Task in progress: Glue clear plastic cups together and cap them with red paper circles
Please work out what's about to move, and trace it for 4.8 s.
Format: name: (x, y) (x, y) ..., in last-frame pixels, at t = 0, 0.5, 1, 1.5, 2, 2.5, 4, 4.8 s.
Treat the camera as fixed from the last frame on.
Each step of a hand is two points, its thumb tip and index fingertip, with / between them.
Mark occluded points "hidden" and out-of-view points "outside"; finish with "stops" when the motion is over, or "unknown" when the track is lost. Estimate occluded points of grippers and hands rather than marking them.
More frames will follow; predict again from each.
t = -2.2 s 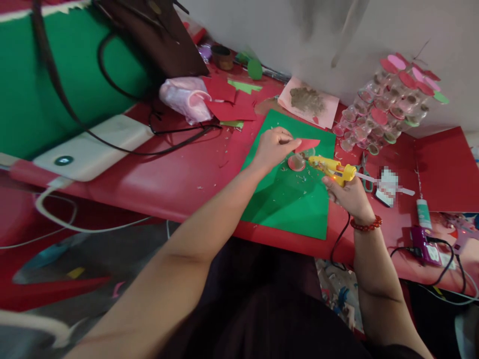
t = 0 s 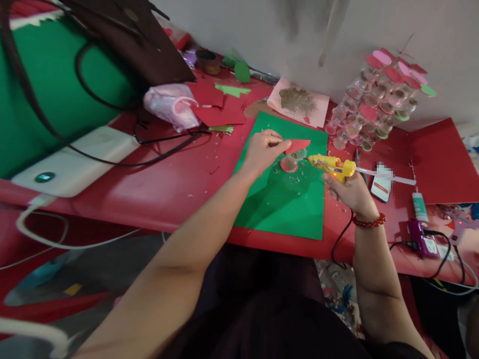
yellow hot glue gun: (334, 168) (335, 166) (335, 165) (335, 165) (336, 163) (335, 163) (343, 160) (335, 167)
right hand: (319, 173)/(328, 184) (320, 171)/(320, 175) (320, 169)/(319, 172) (322, 169)/(320, 170) (321, 167)/(320, 168) (321, 166)/(323, 173) (329, 161)/(333, 176) (323, 172)/(325, 181)

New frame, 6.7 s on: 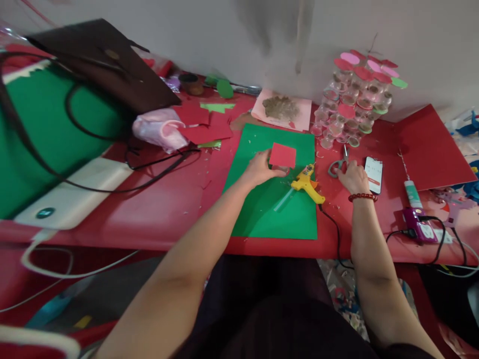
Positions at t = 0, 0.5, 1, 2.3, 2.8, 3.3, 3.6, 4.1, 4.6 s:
grey-handled scissors: (343, 163) (342, 167) (296, 161) (285, 172) (288, 168) (288, 168) (294, 165) (296, 163) (287, 168)
right hand: (336, 169)/(348, 167) (343, 172)/(350, 168) (304, 176)/(305, 160) (301, 187)/(297, 171) (303, 186)/(300, 170) (304, 183)/(302, 168) (304, 180)/(304, 166) (309, 178)/(308, 165) (302, 181)/(302, 167)

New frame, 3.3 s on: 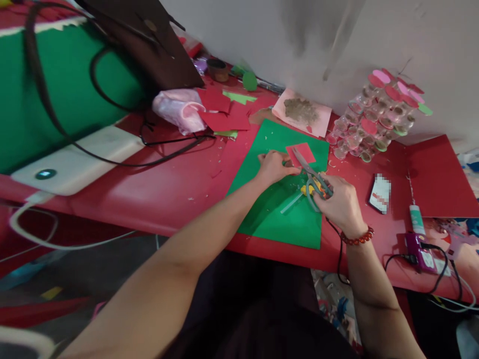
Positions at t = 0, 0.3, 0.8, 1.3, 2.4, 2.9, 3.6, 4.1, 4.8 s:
clear plastic cups with red paper square: (297, 157) (298, 158) (297, 158) (297, 157) (297, 158) (293, 144) (318, 173) (310, 179) (301, 174)
grey-handled scissors: (311, 175) (317, 172) (318, 171) (311, 175) (345, 176) (339, 180) (341, 175) stops
left hand: (300, 171)/(290, 170) (300, 171)/(290, 170) (300, 171)/(293, 170) (300, 171)/(290, 170) (300, 172)/(290, 171) (299, 158)/(296, 153) (314, 182)/(317, 179) (309, 163)/(312, 165) (299, 157)/(304, 162)
right hand: (317, 191)/(317, 176) (317, 188)/(318, 174) (322, 187)/(322, 174) (315, 189)/(317, 174) (342, 184)/(347, 177) (340, 184)/(342, 183) (331, 170)/(326, 167) (324, 173)/(318, 171) (317, 177)/(316, 165)

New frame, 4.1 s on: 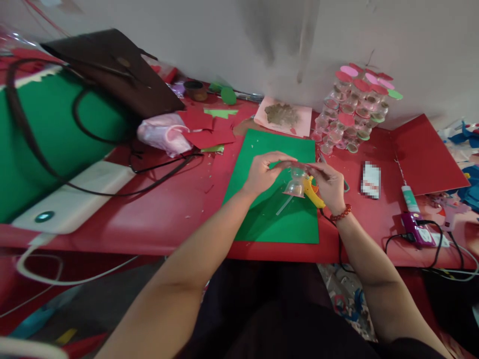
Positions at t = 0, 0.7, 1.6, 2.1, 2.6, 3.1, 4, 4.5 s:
clear plastic cups with red paper square: (297, 177) (287, 174) (293, 183) (293, 185) (289, 184) (291, 186) (297, 181) (295, 185)
pink paper sheet with grey-brown patch: (283, 117) (283, 117) (283, 117) (283, 117) (285, 111) (287, 106) (284, 116) (284, 116)
left hand: (292, 162)/(297, 163) (281, 158)/(288, 162) (281, 155)/(283, 157) (261, 123)/(258, 123) unknown
right hand: (310, 169)/(303, 168) (304, 174)/(300, 163) (311, 178)/(302, 173) (312, 181)/(306, 167) (310, 183)/(302, 166) (310, 186)/(299, 175) (316, 176)/(306, 169) (315, 177)/(306, 173)

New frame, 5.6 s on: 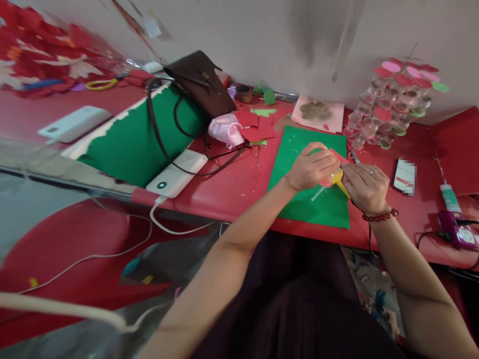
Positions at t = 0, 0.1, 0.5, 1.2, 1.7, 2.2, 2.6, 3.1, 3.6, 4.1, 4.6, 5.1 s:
clear plastic cups with red paper square: (332, 168) (333, 172) (329, 181) (320, 183) (314, 184) (308, 180) (301, 188) (299, 187) (302, 172) (323, 172) (329, 146) (318, 146)
left hand: (333, 167)/(339, 168) (334, 169)/(340, 169) (336, 177)/(337, 174) (323, 171)/(332, 163) (305, 168)/(320, 164) (296, 168)/(313, 160) (285, 171)/(307, 165) (282, 171)/(299, 170) (290, 154)/(301, 155) (323, 154)/(334, 155) unknown
right hand: (343, 174)/(338, 168) (342, 176)/(337, 171) (339, 179)/(332, 172) (337, 176)/(331, 165) (334, 179)/(328, 168) (331, 178)/(321, 155) (323, 186)/(309, 168) (316, 180)/(304, 167) (349, 167)/(342, 166) (338, 169)/(334, 160) (335, 145)/(326, 137) (314, 155)/(311, 140)

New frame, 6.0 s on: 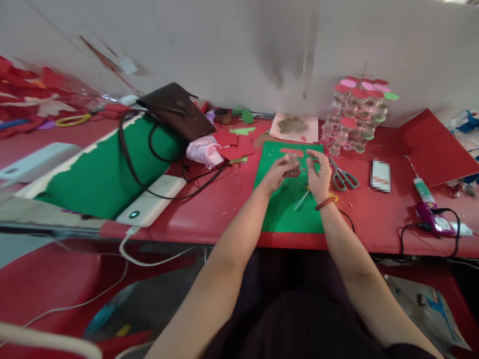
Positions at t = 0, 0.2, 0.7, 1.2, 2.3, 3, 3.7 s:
clear plastic cups with red paper square: (292, 162) (295, 165) (297, 164) (285, 154) (301, 152) (295, 152) (299, 163)
left hand: (301, 164)/(297, 163) (302, 164)/(302, 162) (290, 148)/(303, 160) (277, 143)/(289, 145) (264, 135)/(288, 133) (297, 159)/(296, 159) (296, 163)/(299, 163)
right hand: (308, 158)/(303, 154) (304, 157)/(300, 155) (309, 155)/(304, 154) (306, 155)/(299, 161) (299, 162)/(300, 158) (301, 159)/(300, 160) (311, 156)/(308, 151)

